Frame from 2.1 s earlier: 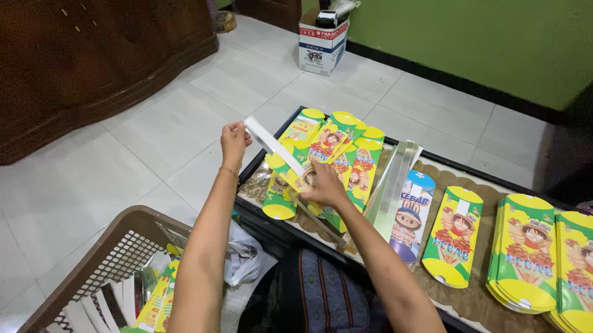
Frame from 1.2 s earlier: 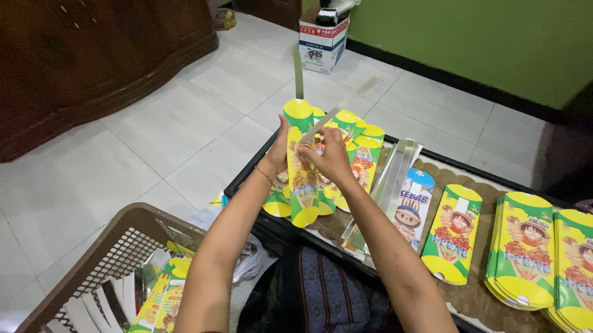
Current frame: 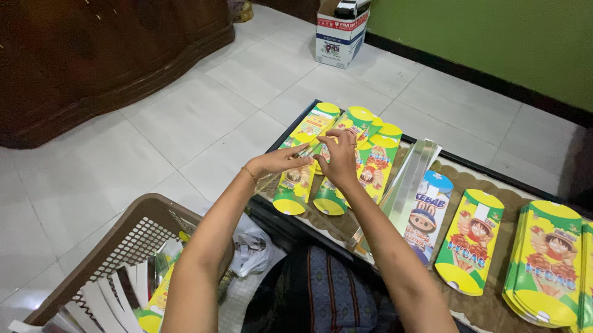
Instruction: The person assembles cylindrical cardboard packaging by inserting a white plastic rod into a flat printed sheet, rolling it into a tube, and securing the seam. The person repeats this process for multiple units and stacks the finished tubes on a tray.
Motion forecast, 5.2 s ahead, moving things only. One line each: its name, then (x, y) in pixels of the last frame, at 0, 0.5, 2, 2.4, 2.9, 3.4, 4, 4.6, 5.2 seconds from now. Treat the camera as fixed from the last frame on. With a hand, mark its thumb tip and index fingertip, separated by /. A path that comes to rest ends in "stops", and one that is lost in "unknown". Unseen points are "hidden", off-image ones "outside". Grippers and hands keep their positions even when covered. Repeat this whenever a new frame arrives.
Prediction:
yellow-green kebab sleeve: (287, 159) (281, 159) (275, 173) (266, 170) (268, 162) (268, 157) stops
long white and silver strip: (310, 148) (297, 148) (309, 150) (307, 148) (328, 164) (328, 161) (301, 181) (300, 184) (295, 179)
left hand: (308, 158)/(309, 145) (300, 172)/(301, 141) (283, 193)/(294, 152) (283, 189)/(293, 145) (290, 194)/(309, 148) (289, 186)/(302, 145) (290, 184)/(299, 146) (289, 181)/(303, 143) (286, 182)/(299, 138)
right hand: (317, 157)/(320, 138) (312, 165)/(312, 141) (302, 187)/(300, 163) (301, 188)/(298, 165) (302, 189)/(299, 173) (303, 183)/(300, 171) (299, 195)/(297, 172) (301, 203)/(297, 170) (299, 199)/(294, 169)

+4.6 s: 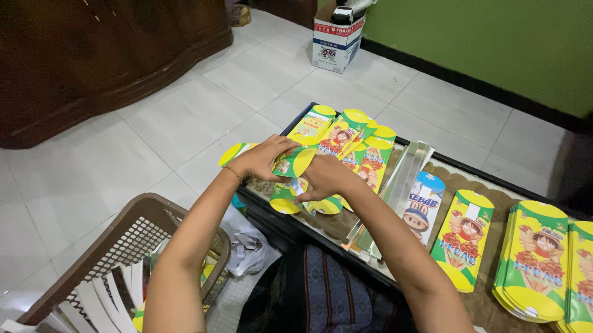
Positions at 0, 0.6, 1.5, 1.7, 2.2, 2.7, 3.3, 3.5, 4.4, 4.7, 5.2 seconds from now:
yellow-green kebab sleeve: (267, 159) (267, 159) (277, 151) (269, 147) (283, 172) (285, 177) (287, 181) (286, 181) (287, 184) (288, 186) (289, 192)
long white and silver strip: (297, 186) (292, 181) (293, 171) (298, 177) (335, 163) (321, 136) (329, 166) (306, 160) (313, 113) (317, 128) (319, 131)
left hand: (286, 183)/(300, 145) (284, 184)/(297, 141) (283, 170)/(294, 133) (279, 164)/(287, 138) (271, 143)/(301, 143) (269, 147)/(305, 147) (261, 140)/(302, 143) (263, 144)/(305, 149) (269, 152)/(309, 153) (273, 157)/(309, 155) (279, 166)/(314, 163)
right hand: (299, 204)/(294, 172) (296, 201)/(291, 171) (285, 182)/(286, 159) (313, 142)/(306, 127) (295, 157)/(295, 149) (295, 162)/(293, 156) (294, 164)/(293, 158) (295, 162)/(292, 156) (304, 149)/(303, 144) (302, 155)/(303, 154) (318, 134)/(320, 127)

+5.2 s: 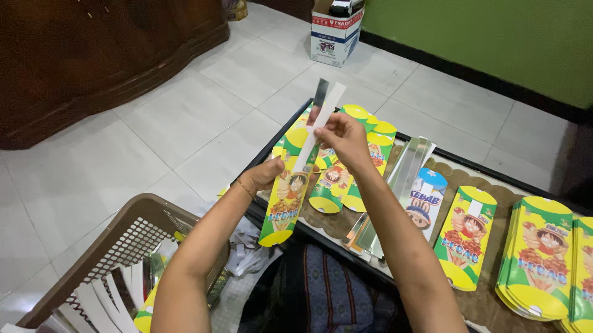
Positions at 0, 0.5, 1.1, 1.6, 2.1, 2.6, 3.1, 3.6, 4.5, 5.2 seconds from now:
yellow-green kebab sleeve: (289, 189) (292, 198) (291, 199) (291, 196) (290, 192) (291, 190) (290, 185) (302, 168) (304, 163) (307, 164)
long white and silver strip: (319, 127) (323, 142) (322, 143) (321, 139) (319, 133) (313, 140) (308, 145) (307, 128) (305, 129) (311, 133)
left hand: (279, 162)/(314, 160) (284, 172)/(318, 170) (286, 170)/(319, 171) (286, 164)/(320, 168) (283, 156)/(320, 161) (281, 151)/(320, 159) (280, 147)/(317, 155) (296, 156)/(319, 132) (298, 158)/(307, 128) (303, 161)/(314, 127)
right hand: (318, 130)/(320, 123) (333, 119)/(336, 89) (329, 128)/(336, 105) (329, 124)/(339, 98) (314, 143)/(340, 88) (305, 163)/(324, 106) (301, 173)/(312, 115) (304, 142)/(314, 120) (303, 146)/(308, 130) (311, 138)/(317, 114)

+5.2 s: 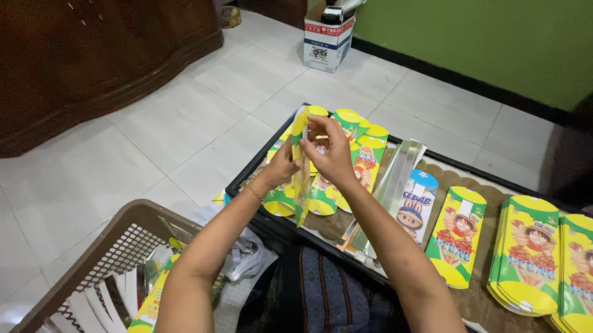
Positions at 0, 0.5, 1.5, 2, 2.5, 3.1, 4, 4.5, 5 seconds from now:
yellow-green kebab sleeve: (301, 167) (301, 167) (297, 156) (309, 174) (310, 177) (309, 179) (328, 189) (334, 191) (338, 193)
long white and silver strip: (304, 137) (303, 137) (298, 135) (318, 144) (320, 149) (318, 151) (339, 156) (345, 158) (350, 159)
left hand: (297, 165)/(307, 131) (296, 165)/(309, 133) (324, 163)/(284, 110) (305, 134)/(304, 130) (310, 136)/(309, 138) (307, 136)/(307, 139) (334, 157)/(335, 151) (332, 145)/(344, 143) (341, 151)/(344, 144)
right hand: (304, 142)/(309, 119) (303, 143)/(303, 129) (320, 136)/(310, 136) (334, 133)/(334, 120) (326, 135)/(330, 125) (321, 141)/(327, 128) (346, 142)/(347, 137) (349, 146)/(353, 138) (354, 149)/(356, 141)

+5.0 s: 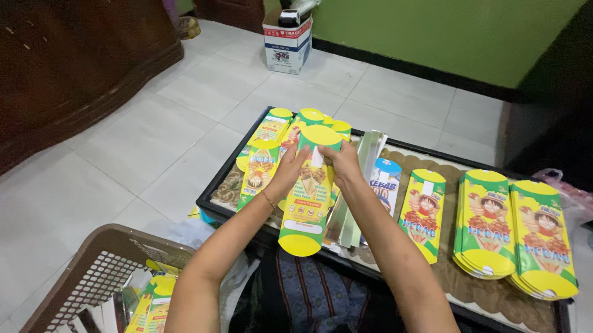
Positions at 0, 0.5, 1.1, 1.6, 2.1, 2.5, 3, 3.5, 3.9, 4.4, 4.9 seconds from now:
yellow-green kebab sleeve: (310, 191) (370, 189) (426, 206) (419, 208) (417, 208) (416, 209) (418, 211) (419, 210) stops
long white and silver strip: (317, 157) (381, 156) (434, 180) (425, 183) (424, 184) (423, 184) (426, 185) stops
long white and silver strip: hidden hidden hidden hidden hidden hidden hidden hidden hidden (331, 196) (318, 153)
left hand: (307, 150)/(310, 143) (372, 175)/(368, 163) (416, 206)/(413, 187) (410, 208)/(404, 188) (404, 216)/(405, 195) (405, 216)/(407, 195) (400, 239)/(407, 213) (395, 244)/(405, 212) (384, 212)/(387, 196) (332, 199)/(325, 191) (316, 151)/(312, 144)
right hand: (320, 146)/(322, 139) (379, 165)/(389, 157) (436, 198)/(439, 191) (423, 203)/(424, 199) (416, 209)/(421, 205) (412, 207)/(422, 202) (403, 235)/(406, 219) (402, 252)/(405, 207) (389, 220)/(392, 210) (338, 204)/(340, 193) (321, 190)/(325, 169)

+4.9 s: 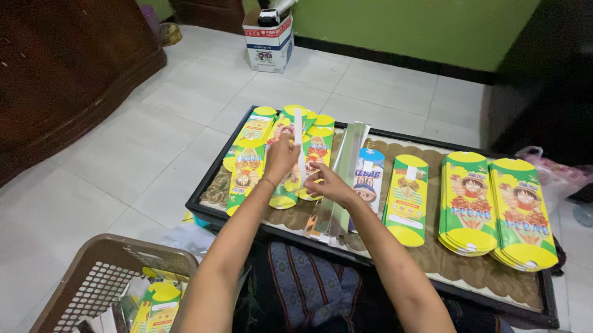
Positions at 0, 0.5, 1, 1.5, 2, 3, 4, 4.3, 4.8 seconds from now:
long white and silver strip: (300, 148) (275, 121) (268, 129) (260, 127) (253, 127) (276, 151) (277, 140) (277, 143) (294, 125)
yellow-green kebab sleeve: (246, 177) (246, 177) (246, 177) (246, 177) (246, 177) (248, 179) (254, 168) (262, 166) (277, 161)
left hand: (298, 147)/(294, 139) (279, 127)/(269, 117) (272, 124)/(264, 116) (258, 118)/(261, 109) (248, 114)/(252, 107) (251, 208)/(234, 195) (238, 132)/(232, 130) (250, 128)/(241, 119) (264, 145)/(239, 115)
right hand: (306, 184)/(310, 164) (297, 153)/(300, 148) (283, 161)/(289, 148) (280, 163)/(279, 151) (275, 165)/(276, 167) (282, 164)/(281, 155) (268, 158)/(276, 146) (265, 160)/(264, 148) (279, 144)/(281, 136)

